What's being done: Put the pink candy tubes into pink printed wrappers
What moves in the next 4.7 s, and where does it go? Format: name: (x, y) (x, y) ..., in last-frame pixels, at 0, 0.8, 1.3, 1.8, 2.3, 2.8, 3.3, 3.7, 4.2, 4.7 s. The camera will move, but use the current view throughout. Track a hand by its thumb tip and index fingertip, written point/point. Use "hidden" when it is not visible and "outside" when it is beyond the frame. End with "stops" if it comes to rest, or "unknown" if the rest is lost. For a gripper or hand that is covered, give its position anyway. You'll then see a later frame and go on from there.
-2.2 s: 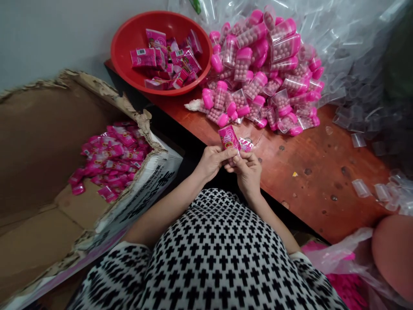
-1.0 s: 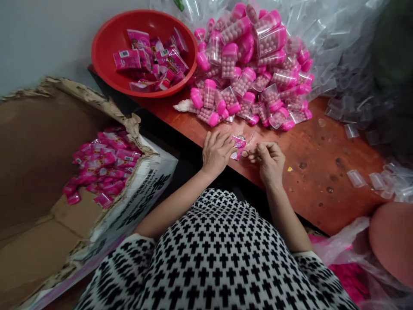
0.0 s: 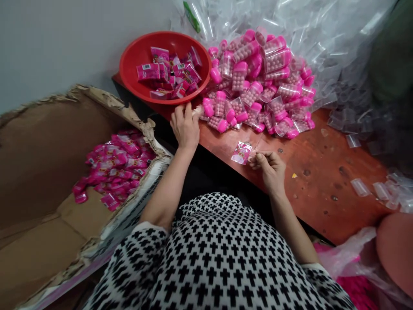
pink printed wrapper: (243, 153) (249, 146) (232, 150) (227, 145) (222, 148) (225, 150) (223, 147) (219, 147) (221, 145) (226, 142)
pink-capped candy tube: hidden hidden (260, 123) (261, 125) (244, 144) (239, 150) (245, 153) (231, 167) (235, 162) (235, 159)
left hand: (200, 114)/(193, 104) (245, 156)/(243, 143) (234, 149)/(230, 153) (227, 144)/(221, 152) (226, 145)/(222, 151) (231, 148)/(225, 154) (225, 144)/(223, 150) (219, 139)/(220, 145) (223, 140)/(221, 146) (235, 146)/(229, 152)
right hand: (258, 154)/(257, 155) (251, 147)/(256, 141) (251, 119)/(258, 120) (264, 127)/(266, 125) (246, 141)/(251, 142) (235, 150)/(243, 143) (246, 148)/(246, 149) (227, 172)/(229, 167) (230, 164)/(234, 162) (230, 162)/(234, 162)

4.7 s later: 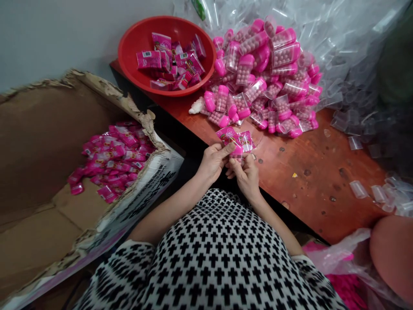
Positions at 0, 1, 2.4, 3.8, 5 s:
pink-capped candy tube: (236, 157) (235, 152) (233, 149) hidden hidden
pink printed wrapper: hidden (248, 141) (248, 141) (246, 143) (206, 149)
left hand: (238, 143)/(231, 149) (243, 148)/(235, 156) (240, 151)/(235, 159) (250, 150)/(248, 139) (211, 144)/(209, 149)
right hand: (232, 160)/(236, 159) (235, 157)/(232, 161) (232, 158)/(229, 163) (272, 144)/(271, 151) (213, 120)/(215, 116)

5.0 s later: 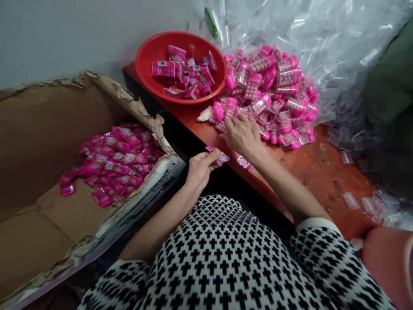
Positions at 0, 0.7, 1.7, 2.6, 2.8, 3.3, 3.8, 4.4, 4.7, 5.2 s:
pink printed wrapper: (217, 156) (196, 148) (217, 143) (230, 141) (229, 141) (226, 145) hidden hidden hidden hidden
pink-capped candy tube: (223, 127) (227, 146) (226, 158) (233, 157) (231, 155) (227, 158) hidden hidden hidden hidden
pink printed wrapper: (243, 162) (243, 162) (243, 162) (243, 162) (243, 162) (243, 162) (243, 162) (252, 157) (252, 155) (229, 155)
left hand: (222, 151)/(218, 156) (200, 145)/(197, 149) (218, 143)/(218, 148) (239, 151)/(234, 156) (237, 148)/(233, 154) (234, 153)/(229, 158) (171, 134)/(181, 131) (248, 157)/(250, 154) (250, 160)/(245, 146) (232, 157)/(229, 160)
right hand: (223, 129)/(224, 126) (226, 150)/(236, 142) (226, 163)/(228, 159) (233, 159)/(235, 159) (230, 161)/(234, 159) (230, 168)/(232, 159) (257, 154)/(259, 153) (267, 155)/(267, 156) (255, 154)/(260, 148) (245, 125)/(237, 120)

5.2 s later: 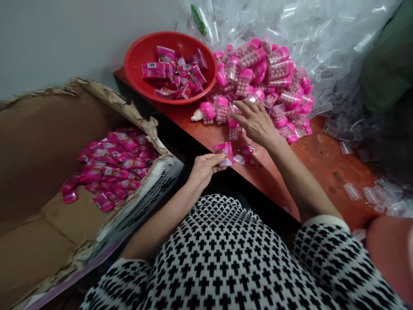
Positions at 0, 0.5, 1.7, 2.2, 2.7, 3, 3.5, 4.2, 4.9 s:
pink printed wrapper: (224, 153) (205, 144) (230, 142) (228, 136) (228, 144) (237, 155) (221, 136) (225, 145) hidden
pink-capped candy tube: hidden (239, 136) (232, 160) (231, 152) (228, 158) (233, 160) (227, 153) (227, 153) hidden
left hand: (227, 155)/(224, 158) (205, 138)/(206, 142) (235, 150)/(234, 152) (234, 146)/(231, 150) (235, 152)/(232, 159) (240, 164)/(233, 171) (227, 145)/(225, 149) (235, 154)/(231, 161) (245, 158)/(246, 150)
right hand: (238, 122)/(231, 117) (235, 140)/(233, 130) (234, 157)/(232, 159) (233, 158)/(234, 153) (236, 161)/(238, 151) (232, 142)/(238, 147) (229, 163)/(233, 157) (229, 158)/(234, 158) (263, 149)/(263, 155)

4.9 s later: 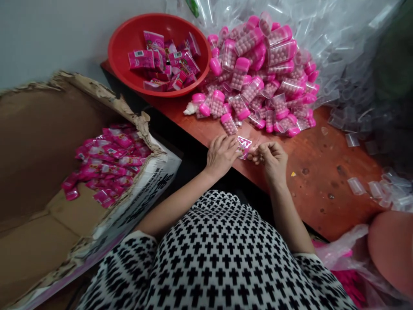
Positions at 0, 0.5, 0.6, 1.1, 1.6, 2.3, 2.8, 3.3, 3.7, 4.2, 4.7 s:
pink printed wrapper: (243, 146) (244, 147) (243, 148) (239, 148) (240, 147) (242, 147) (214, 150) (203, 139) (210, 139) (212, 136) (215, 131)
pink-capped candy tube: (228, 124) (228, 124) (228, 124) (228, 124) (228, 124) (228, 124) (226, 124) (224, 150) (224, 155) (227, 152) (227, 149)
left hand: (243, 153)/(244, 145) (241, 146)/(243, 147) (242, 145)/(243, 148) (193, 106)/(193, 105) (230, 142)/(228, 131) (244, 152)/(240, 136) (218, 145)/(216, 150) (202, 132)/(203, 136) (207, 132)/(209, 136) (211, 129)/(211, 135) (222, 132)/(220, 134)
right hand: (261, 144)/(261, 150) (253, 145)/(254, 145) (253, 145)/(253, 146) (246, 150)/(247, 151) (255, 147)/(255, 151) (249, 142)/(255, 137) (224, 135)/(228, 125) (226, 157)/(226, 156) (224, 160)/(225, 158) (227, 158)/(228, 158) (227, 156)/(229, 156)

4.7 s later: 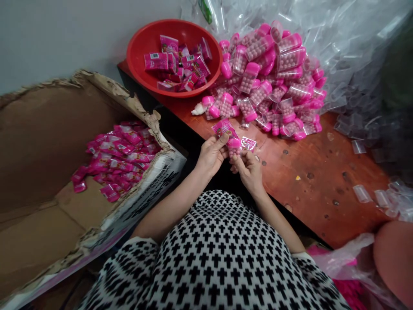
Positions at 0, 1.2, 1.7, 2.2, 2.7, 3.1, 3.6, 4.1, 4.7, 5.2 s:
pink printed wrapper: (224, 132) (239, 137) (185, 123) hidden hidden hidden hidden hidden hidden hidden
pink-capped candy tube: (234, 150) (240, 148) (190, 127) hidden hidden hidden hidden hidden hidden hidden
pink printed wrapper: (248, 144) (248, 144) (248, 144) (249, 148) (252, 146) (238, 151) (213, 139) (217, 136) (226, 128) (233, 130)
pink-capped candy tube: (248, 110) (248, 110) (248, 110) (248, 110) (248, 110) (248, 110) (240, 108) (233, 149) (234, 149) (236, 147)
left hand: (230, 132)/(228, 135) (246, 144)/(240, 152) (189, 129)/(203, 131) (248, 152)/(249, 144) (250, 150)/(250, 142) (239, 148)/(238, 151) (210, 131)/(210, 136) (216, 130)/(217, 133) (226, 128)/(225, 136) (241, 139)/(236, 147)
right hand: (233, 156)/(235, 156) (243, 154)/(243, 152) (243, 150)/(246, 147) (268, 148)/(267, 152) (255, 145)/(261, 140) (247, 131)/(246, 127) (241, 115)/(238, 107) (235, 156)/(234, 152) (235, 155)/(235, 154) (240, 149)/(237, 154)

